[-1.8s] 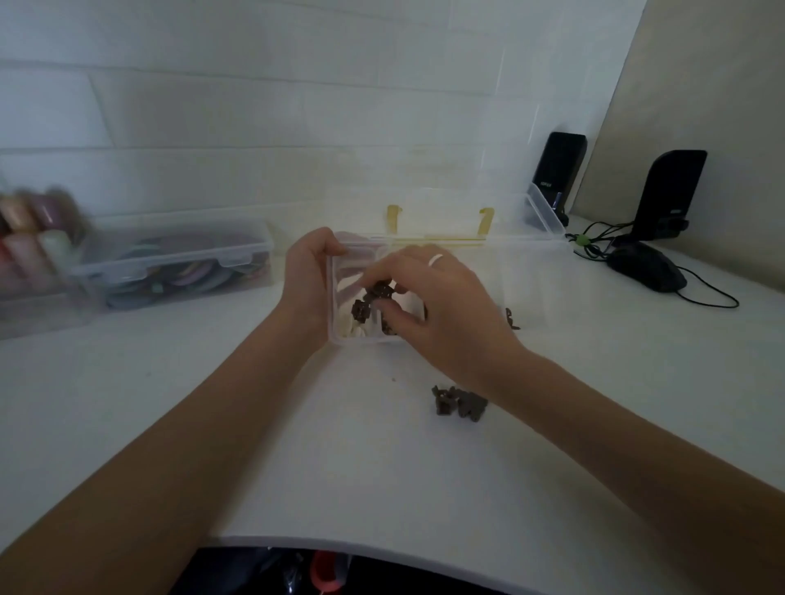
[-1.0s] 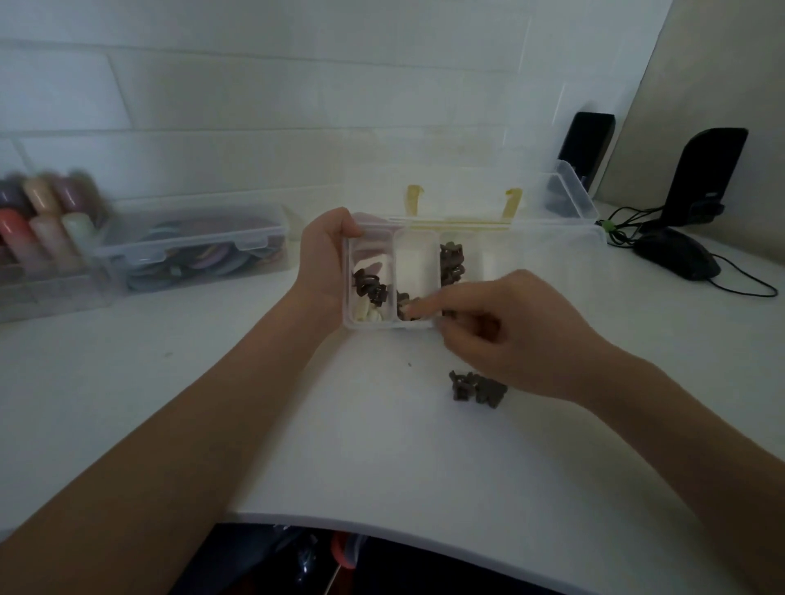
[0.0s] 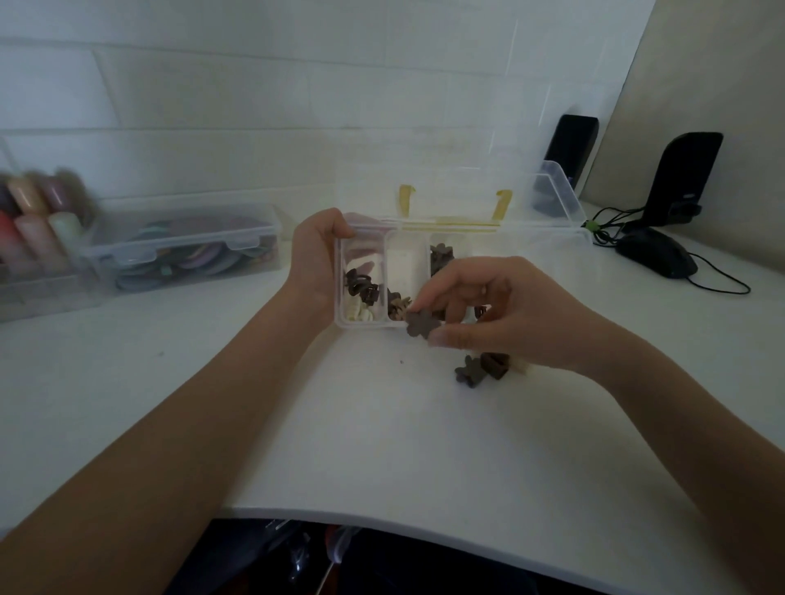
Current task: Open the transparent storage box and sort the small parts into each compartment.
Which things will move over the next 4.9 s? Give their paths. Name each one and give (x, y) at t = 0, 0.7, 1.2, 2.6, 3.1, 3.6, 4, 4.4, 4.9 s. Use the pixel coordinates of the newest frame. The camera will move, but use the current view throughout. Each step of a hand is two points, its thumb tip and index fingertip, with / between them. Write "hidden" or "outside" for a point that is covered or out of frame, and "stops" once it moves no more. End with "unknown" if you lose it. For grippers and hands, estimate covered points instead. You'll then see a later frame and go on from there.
clear compartment box with yellow handle: (451, 274) (454, 273) (450, 267) (452, 273) (445, 266) (438, 265) (437, 268) (437, 269) (445, 277)
brown flower-shaped hair clip: (422, 323) (445, 306) (443, 298) hidden hidden hidden hidden hidden hidden
brown flower-shaped hair clip: (470, 371) (470, 371) (470, 371) (447, 299) (448, 290) (445, 288) (447, 287) (443, 294) (437, 305)
dark rounded hair clip: hidden (482, 335) (482, 335) (482, 335) (482, 335) (482, 335) (479, 332) (455, 306) (517, 235)
left hand: (360, 241)/(364, 231) (360, 239)/(376, 234) (359, 235)/(380, 235) (359, 238)/(368, 234) (358, 234)/(373, 232) (352, 232)/(367, 230) (351, 234)/(361, 231) (354, 236)/(355, 229) (343, 232)/(353, 227)
right hand: (427, 338)/(413, 309) (454, 279)/(452, 270) (459, 329)/(458, 324) (449, 300)/(434, 284) (456, 284)/(439, 279) (482, 296)/(485, 300) (464, 334)/(458, 324) (457, 322)/(452, 292) (495, 248)/(516, 224)

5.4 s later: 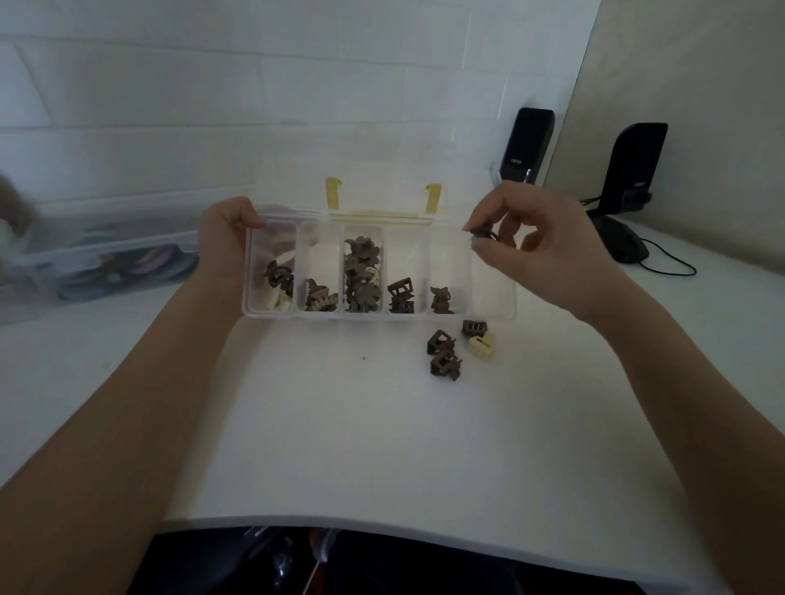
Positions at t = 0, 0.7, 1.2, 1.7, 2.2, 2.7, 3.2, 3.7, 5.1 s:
clear compartment box with yellow handle: (380, 266) (371, 260) (365, 252) (391, 261) (418, 271) (398, 263) (394, 262) (404, 269) (403, 264)
small dark brown hair clip: (276, 272) (272, 270) (271, 268) (290, 273) (316, 281) (302, 278) stops
brown flower-shaped hair clip: (367, 296) (365, 285) (363, 274) (384, 288) (411, 299) (395, 289) (393, 285) (396, 300) (398, 291)
dark rounded hair clip: (483, 232) (467, 255) (458, 270) (488, 291) hidden hidden hidden (507, 309) hidden
dark brown square claw clip: (473, 328) (473, 328) (472, 335) (448, 242) (441, 273) (422, 271) (420, 269) (427, 278) hidden
dark brown square claw clip: (440, 343) (440, 343) (440, 343) (440, 343) (440, 343) (440, 343) (426, 338) (428, 244) (425, 266)
left hand: (269, 228)/(284, 218) (272, 226)/(276, 221) (266, 223)/(281, 218) (291, 234)/(297, 223) (313, 239)/(326, 228) (305, 231)/(305, 223) (295, 231)/(313, 230) (303, 235)/(308, 228) (306, 233)/(313, 226)
right hand: (473, 243)/(470, 233) (451, 286)/(471, 299) (455, 327)/(461, 333) (453, 238)/(443, 233) (446, 266)/(451, 267) (417, 295)/(421, 287) (415, 335)/(401, 313) (428, 260)/(438, 246) (467, 279)/(430, 277)

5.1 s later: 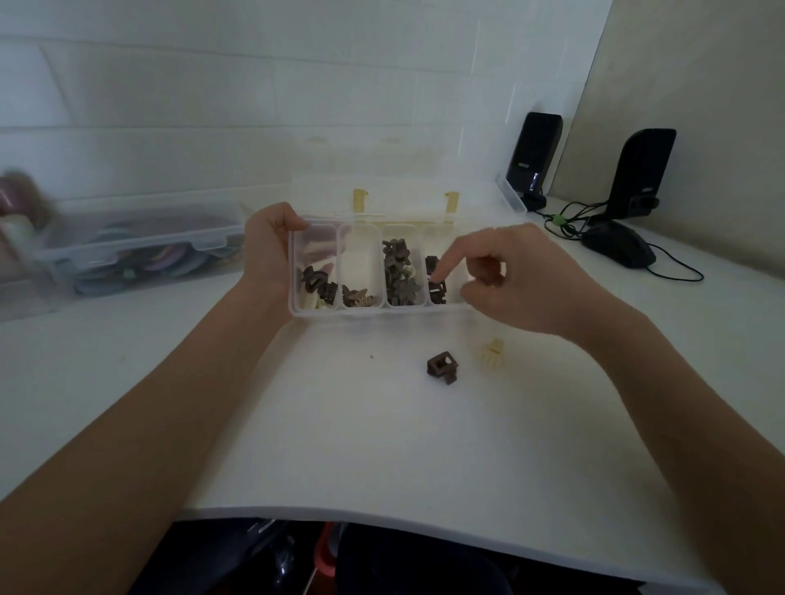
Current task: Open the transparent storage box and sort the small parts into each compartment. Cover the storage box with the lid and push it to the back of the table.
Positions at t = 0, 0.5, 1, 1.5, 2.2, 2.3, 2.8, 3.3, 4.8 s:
brown square claw clip: (443, 367) (443, 367) (443, 367) (443, 367) (443, 367) (443, 367) (443, 372) (425, 299) hidden
cream claw clip: (493, 353) (492, 350) (447, 244) (442, 251) (443, 306) (442, 307) hidden hidden (448, 298)
left hand: (318, 233)/(324, 226) (312, 231)/(315, 222) (304, 231)/(325, 230) (308, 232)/(324, 228) (311, 233)/(324, 232) (312, 232)/(326, 233) (314, 231)/(333, 233) (312, 228)/(330, 228) (314, 226)/(344, 208)
right hand: (475, 280)/(438, 277) (472, 348)/(485, 338) (447, 246)/(441, 239) (446, 253)/(434, 235) (429, 298)/(427, 296) (428, 304)/(422, 307) (418, 367)/(418, 336) (420, 319)/(416, 297) (548, 186)/(516, 200)

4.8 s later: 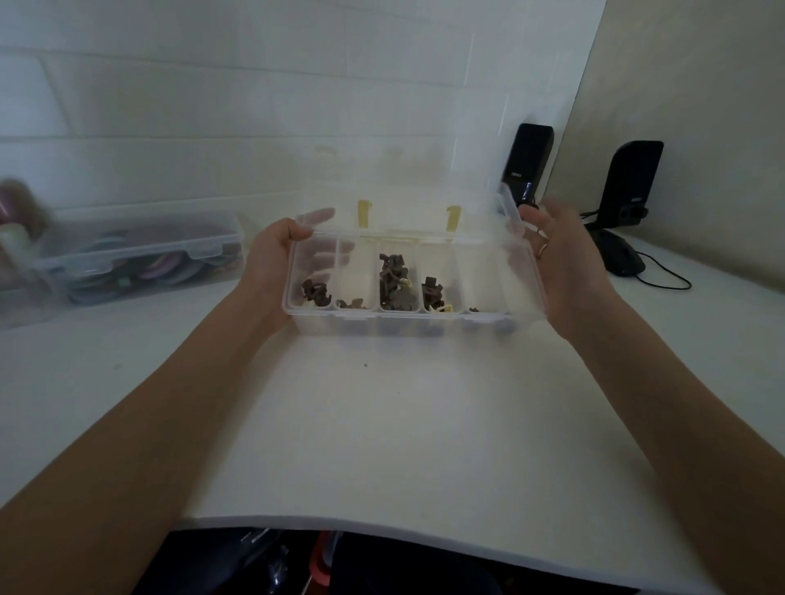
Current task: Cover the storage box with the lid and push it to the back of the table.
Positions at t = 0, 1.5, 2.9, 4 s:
clear compartment box with yellow handle: (412, 280) (413, 322) (405, 299) (330, 225)
left hand: (310, 235)/(340, 218) (358, 331)/(322, 274) (386, 333)/(354, 280) (279, 236)/(274, 196)
right hand: (538, 198)/(507, 210) (478, 327)/(515, 297) (451, 303)/(457, 255) (385, 212)/(408, 190)

